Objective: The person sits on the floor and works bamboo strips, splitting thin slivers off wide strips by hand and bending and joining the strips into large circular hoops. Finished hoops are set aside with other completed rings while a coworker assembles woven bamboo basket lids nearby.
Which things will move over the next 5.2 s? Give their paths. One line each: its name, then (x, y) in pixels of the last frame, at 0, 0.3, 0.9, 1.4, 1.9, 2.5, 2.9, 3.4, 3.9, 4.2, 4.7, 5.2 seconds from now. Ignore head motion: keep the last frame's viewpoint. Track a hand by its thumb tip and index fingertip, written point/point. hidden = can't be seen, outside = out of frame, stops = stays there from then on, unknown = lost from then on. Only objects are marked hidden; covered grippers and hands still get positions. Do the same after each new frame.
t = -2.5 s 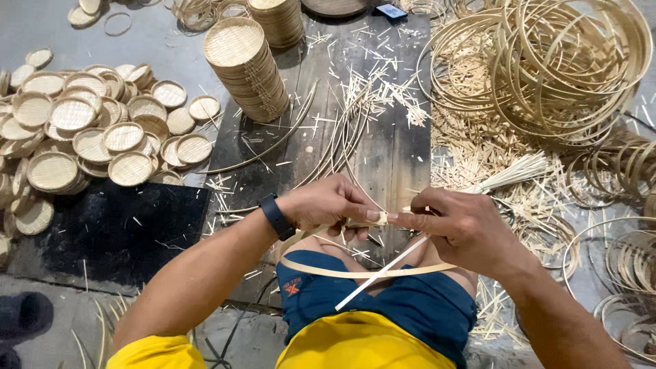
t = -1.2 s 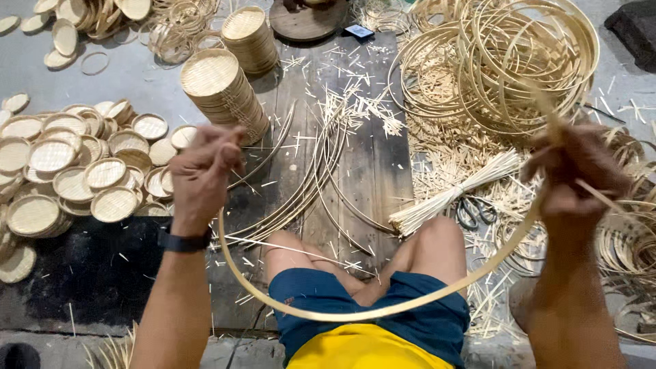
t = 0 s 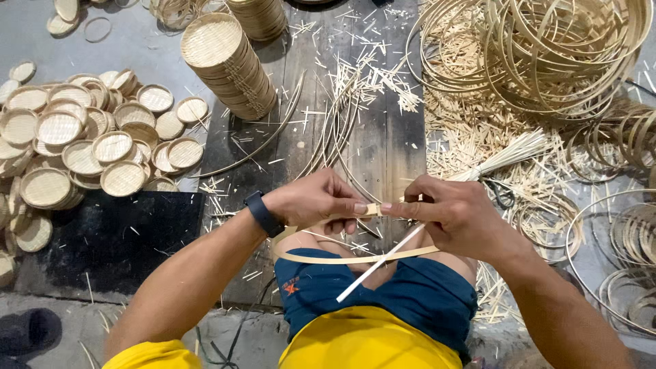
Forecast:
wide bamboo hoop strip: (354, 260) (354, 260) (397, 207) (368, 153) (365, 159) (387, 168) (378, 165) (445, 202) (354, 127) (383, 136) (408, 150) (395, 127)
thin bamboo binding sliver: (379, 263) (382, 275) (411, 257) (374, 212) (359, 223) (321, 196) (344, 212) (367, 235) (362, 212) (359, 199) (349, 189) (371, 199)
left hand: (362, 209)/(366, 219) (364, 221)/(368, 229) (350, 210)/(360, 218) (340, 214)/(350, 211) (332, 218)/(342, 223) (348, 223)/(353, 233) (339, 216)/(345, 226) (372, 255)/(380, 253) (362, 218)/(367, 220) (351, 200)/(358, 202) (369, 212)/(376, 207) (362, 196)/(369, 197)
right hand: (416, 210)/(385, 211) (418, 220)/(385, 219) (432, 227)/(431, 204) (405, 231)/(404, 224) (384, 234)/(387, 232) (368, 212)/(367, 197) (364, 230)/(360, 228) (342, 193)/(345, 204) (363, 213)/(358, 201) (385, 218)/(384, 218) (376, 200)/(370, 199) (393, 216)/(389, 221)

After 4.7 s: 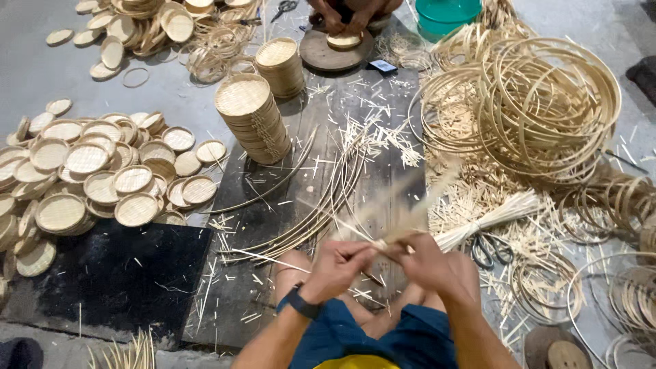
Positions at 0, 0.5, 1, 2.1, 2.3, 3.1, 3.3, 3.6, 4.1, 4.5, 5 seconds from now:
wide bamboo hoop strip: (415, 200) (403, 178) (412, 195) (375, 117) (369, 163) (377, 229) (204, 192) (215, 233) (222, 246) (217, 245) (228, 244)
thin bamboo binding sliver: (359, 233) (379, 244) (387, 244) (335, 262) (328, 264) (358, 254) (375, 255) (372, 254) (376, 261) (379, 255) (383, 255)
left hand: (377, 256)/(384, 252) (370, 241)/(377, 242) (380, 260)/(385, 258) (313, 266)/(311, 258) (322, 264)/(326, 259) (352, 245)/(354, 248) (366, 239)/(371, 241) (383, 238)/(387, 236) (379, 230)/(382, 238) (377, 233)/(379, 239) (382, 238)/(378, 249)
right hand: (384, 244)/(378, 244) (401, 261)/(397, 266) (390, 238)/(381, 238) (301, 246)/(298, 246) (325, 257)/(321, 255) (364, 248)/(365, 234) (378, 246)/(369, 243) (374, 252)/(373, 246) (376, 253)/(383, 251) (382, 253)/(386, 250) (377, 259)/(384, 256)

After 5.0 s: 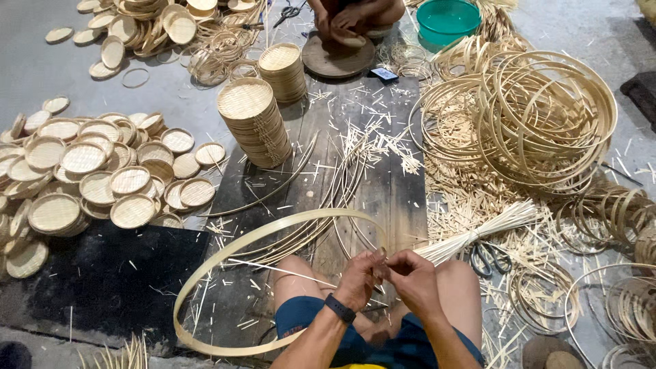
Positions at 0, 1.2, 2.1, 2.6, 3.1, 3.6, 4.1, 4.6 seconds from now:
wide bamboo hoop strip: (228, 249) (374, 214) (496, 217) (496, 231) (524, 171) (509, 194) (517, 195) (506, 200)
left hand: (384, 245)/(380, 257) (406, 284)/(408, 302) (368, 252)/(367, 248) (366, 261)/(369, 254) (367, 245)/(361, 252) (373, 238)/(369, 246) (370, 241)/(366, 246) (354, 245)/(357, 252)
right hand: (377, 267)/(384, 263) (408, 260)/(407, 258) (380, 272)/(379, 270) (376, 279)/(376, 286) (369, 251)/(373, 249) (373, 252)/(379, 256) (373, 255)/(380, 260) (373, 262)/(375, 230)

